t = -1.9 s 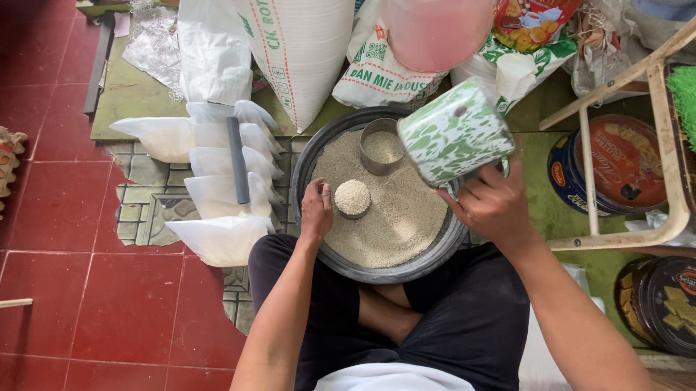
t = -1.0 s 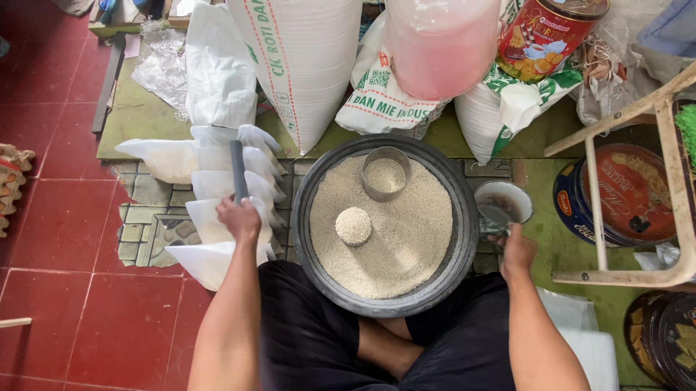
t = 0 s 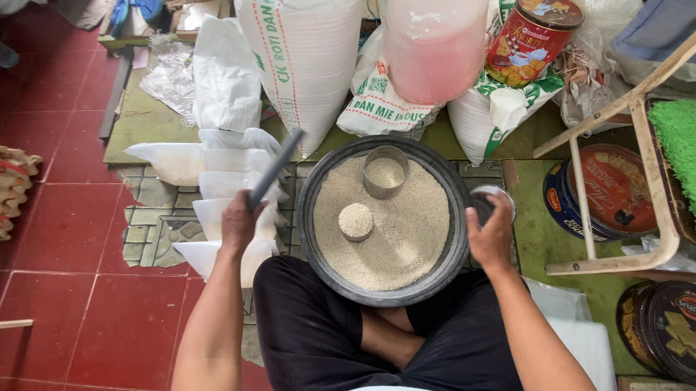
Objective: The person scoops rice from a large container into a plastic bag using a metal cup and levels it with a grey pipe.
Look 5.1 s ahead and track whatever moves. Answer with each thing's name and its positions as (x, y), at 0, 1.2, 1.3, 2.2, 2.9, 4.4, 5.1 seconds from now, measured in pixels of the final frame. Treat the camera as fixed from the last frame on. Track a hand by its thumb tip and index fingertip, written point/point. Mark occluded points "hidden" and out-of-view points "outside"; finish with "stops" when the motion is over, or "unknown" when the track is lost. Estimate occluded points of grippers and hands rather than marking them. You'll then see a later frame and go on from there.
short grey pipe: (274, 171) (364, 231) (366, 231) (373, 223) (231, 171) (243, 182) (243, 182)
small dark grey scoop cup: (356, 222) (356, 222) (356, 222) (356, 222) (356, 222) (355, 221) (399, 217)
left hand: (266, 202)/(252, 195) (333, 218)/(341, 191) (334, 216)/(343, 191) (339, 209)/(346, 190) (235, 205)/(225, 211) (345, 214)/(337, 198) (339, 219)/(339, 206)
right hand: (470, 210)/(489, 197) (385, 261)/(385, 241) (386, 258)/(387, 238) (394, 251)/(398, 231) (384, 275)/(384, 258) (344, 241)/(369, 203) (380, 236)/(412, 201)

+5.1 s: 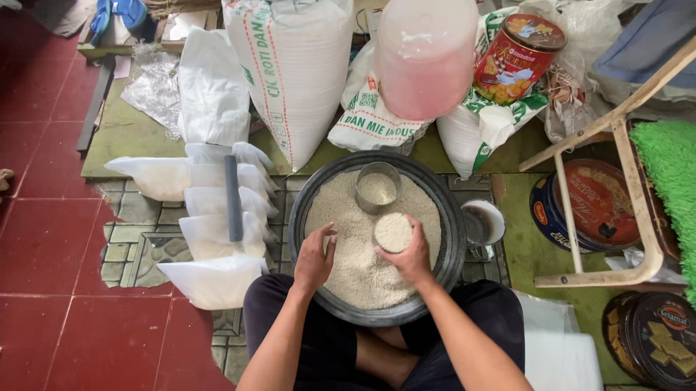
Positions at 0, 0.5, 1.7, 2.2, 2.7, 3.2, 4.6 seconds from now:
small dark grey scoop cup: (394, 234) (415, 196) (414, 173) (413, 171) (414, 169) (413, 168) (428, 159)
left hand: (333, 237)/(333, 223) (338, 243)/(341, 235) stops
right hand: (375, 254)/(406, 217) (400, 214)/(430, 175) (408, 193)/(422, 153) (411, 192)/(419, 150) (415, 187)/(418, 148) (419, 185)/(413, 145) (424, 177)/(408, 147)

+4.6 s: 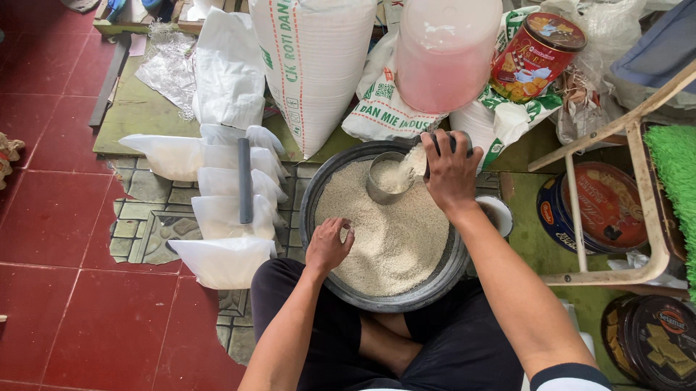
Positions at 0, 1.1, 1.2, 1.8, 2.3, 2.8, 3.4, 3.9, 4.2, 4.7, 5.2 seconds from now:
small dark grey scoop cup: (444, 150) (438, 139) (439, 139) (432, 132) (436, 142) (442, 130) (445, 128) (444, 124) (443, 120) (433, 136) (434, 139)
right hand: (438, 167)/(425, 136) (431, 154)/(416, 128) (435, 152)/(419, 128) (428, 147)/(410, 123) (430, 153)/(411, 133) (435, 139)/(418, 124) (440, 141)/(420, 120) (438, 135)/(417, 115) (438, 132)/(416, 112) (423, 149)/(406, 134) (427, 149)/(408, 136)

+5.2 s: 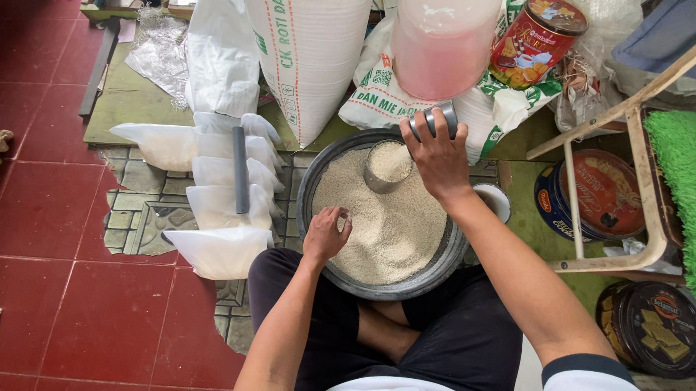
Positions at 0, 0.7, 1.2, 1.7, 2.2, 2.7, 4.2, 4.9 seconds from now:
small dark grey scoop cup: (433, 124) (435, 168) (395, 223) (434, 211) (371, 242) (385, 235) (431, 161) (435, 147)
right hand: (425, 135)/(406, 121) (436, 186)/(435, 145) (387, 246)/(402, 204) (432, 226)/(417, 201) (375, 253)/(352, 239) (387, 258)/(392, 219) (430, 183)/(433, 140) (436, 166)/(436, 123)

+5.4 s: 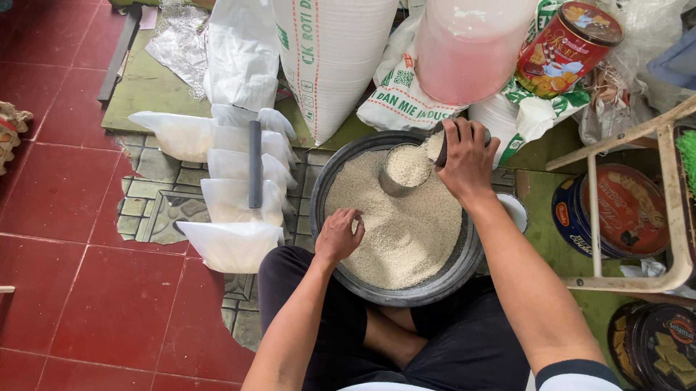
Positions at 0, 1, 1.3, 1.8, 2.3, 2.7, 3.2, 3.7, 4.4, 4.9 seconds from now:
small dark grey scoop cup: (451, 143) (442, 154) (453, 152) (444, 134) (430, 141) (441, 143) (441, 133) (448, 133) (444, 145) (453, 162)
right hand: (449, 163)/(446, 122) (438, 179)/(427, 139) (450, 176)/(442, 136) (436, 155)/(430, 116) (423, 165)/(412, 128) (434, 163)/(425, 129) (434, 155)/(426, 118) (441, 158)/(434, 116) (439, 168)/(428, 131) (448, 185)/(440, 145)

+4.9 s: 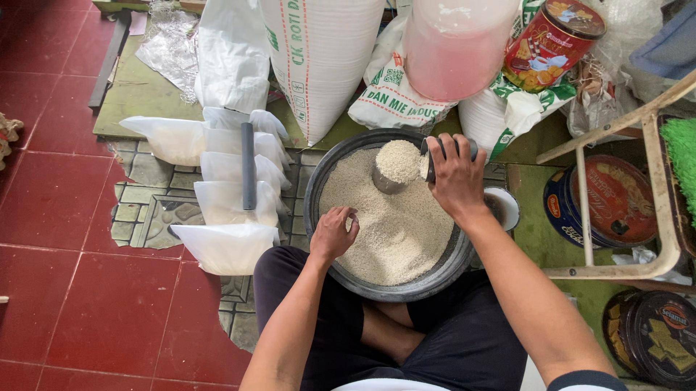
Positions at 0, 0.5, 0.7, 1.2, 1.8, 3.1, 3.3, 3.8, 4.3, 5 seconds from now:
short grey pipe: (248, 166) (248, 166) (248, 166) (248, 166) (248, 166) (248, 166) (249, 159) (246, 161) (356, 146) (400, 137)
small dark grey scoop cup: (444, 156) (424, 138) (425, 135) (422, 167) (358, 212) (354, 216) stops
left hand: (355, 220)/(357, 214) (355, 220)/(356, 214) (355, 220)/(356, 214) (356, 221)/(357, 213) (338, 209)/(342, 198) (300, 194)/(296, 185) (255, 195)/(248, 189) (255, 193)/(244, 198) (319, 166)/(316, 150) (370, 142)/(370, 126)
right hand: (439, 179)/(430, 140) (420, 160)/(409, 124) (420, 159)/(406, 122) (419, 184)/(430, 143) (350, 229)/(373, 194) (486, 248)/(493, 237) (435, 248)/(439, 236) (433, 247)/(435, 236) (435, 195)/(451, 163) (439, 167)/(431, 132)

